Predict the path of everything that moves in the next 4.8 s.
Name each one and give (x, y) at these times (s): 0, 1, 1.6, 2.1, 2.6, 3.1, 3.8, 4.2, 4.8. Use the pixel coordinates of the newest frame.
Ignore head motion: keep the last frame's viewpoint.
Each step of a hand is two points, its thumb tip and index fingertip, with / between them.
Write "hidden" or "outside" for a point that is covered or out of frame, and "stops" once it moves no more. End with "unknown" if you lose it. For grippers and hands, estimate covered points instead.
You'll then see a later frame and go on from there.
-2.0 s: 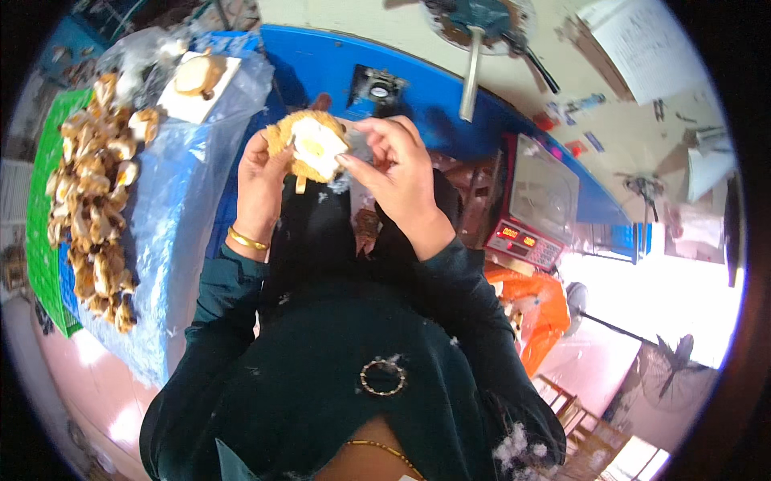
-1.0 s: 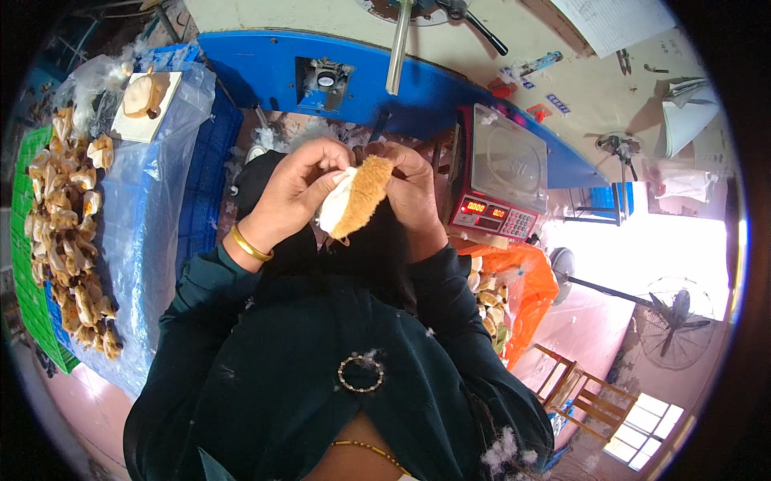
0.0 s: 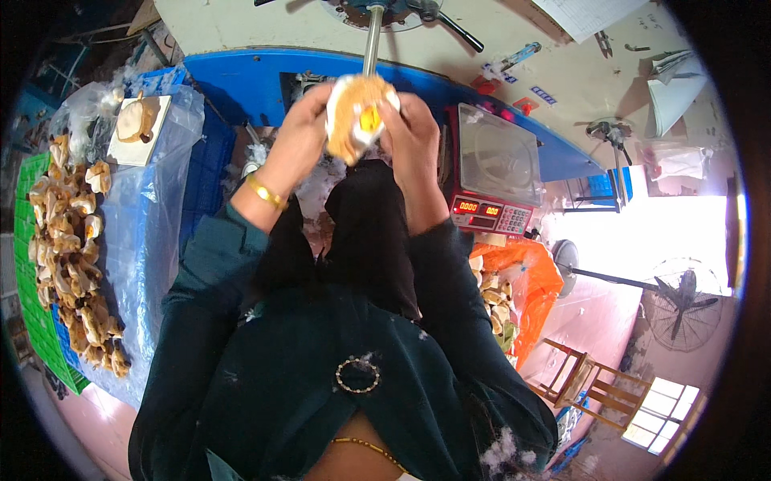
toast-shaped plush toy with egg face: (359, 117) (371, 103) (349, 81) (345, 117) (487, 162) (497, 170) (393, 189) (443, 205) hidden
left hand: (342, 110)/(353, 97) (397, 122)/(367, 96) (359, 71)/(352, 66) (350, 110)/(333, 93) (329, 174)/(337, 172) (319, 191)/(325, 194) (350, 187)/(350, 164) (308, 178)/(300, 169) (119, 183)/(112, 183)
right hand: (382, 106)/(380, 109) (390, 89)/(394, 91) (364, 61)/(375, 73) (353, 97)/(356, 101) (496, 151)/(497, 164) (513, 201)/(512, 214) (404, 199)/(411, 170) (447, 222)/(457, 197) (479, 253)/(486, 239)

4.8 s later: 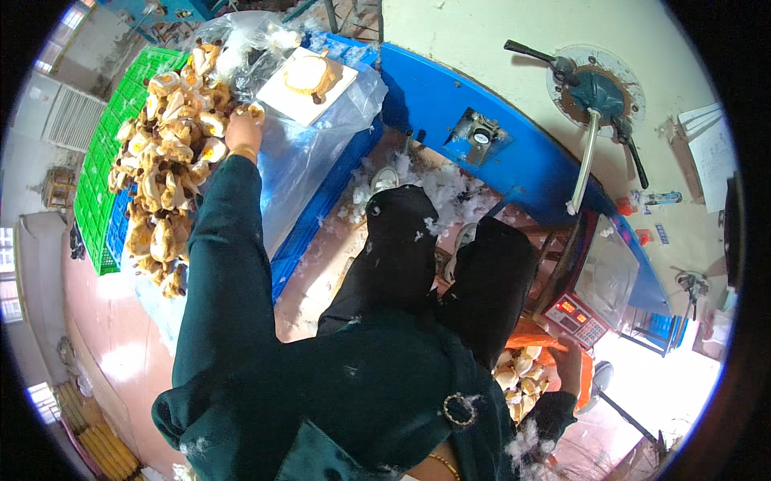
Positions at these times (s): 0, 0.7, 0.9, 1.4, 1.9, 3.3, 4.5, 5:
toast-shaped plush toy with egg face: (249, 114) (469, 241) (477, 261) (478, 277) (540, 203) (541, 164) (591, 273) (596, 284)
left hand: (257, 122)/(249, 118) (441, 254)/(457, 244) (467, 254)/(477, 248) (489, 257)/(495, 253) (550, 173)/(552, 177) (559, 153)/(549, 147) (516, 239)/(516, 241) (462, 232)/(464, 237)
right hand: (552, 349)/(561, 339) (474, 241)/(482, 227) (479, 256)/(484, 245) (493, 274)/(503, 262) (571, 194)/(565, 199) (583, 162)/(574, 161) (595, 278)/(590, 287) (610, 323)/(596, 333)

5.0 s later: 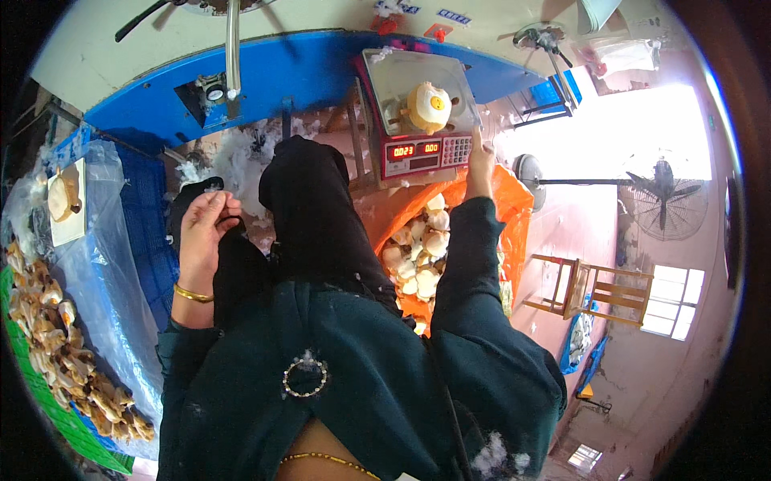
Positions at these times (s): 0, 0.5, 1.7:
toast-shaped plush toy with egg face: (428, 107) (403, 120) (228, 72)
left hand: (219, 195)/(229, 195) (226, 208)/(226, 205) (236, 72)/(199, 78)
right hand: (471, 126)/(470, 144) (392, 126)/(402, 104) (246, 36)/(237, 49)

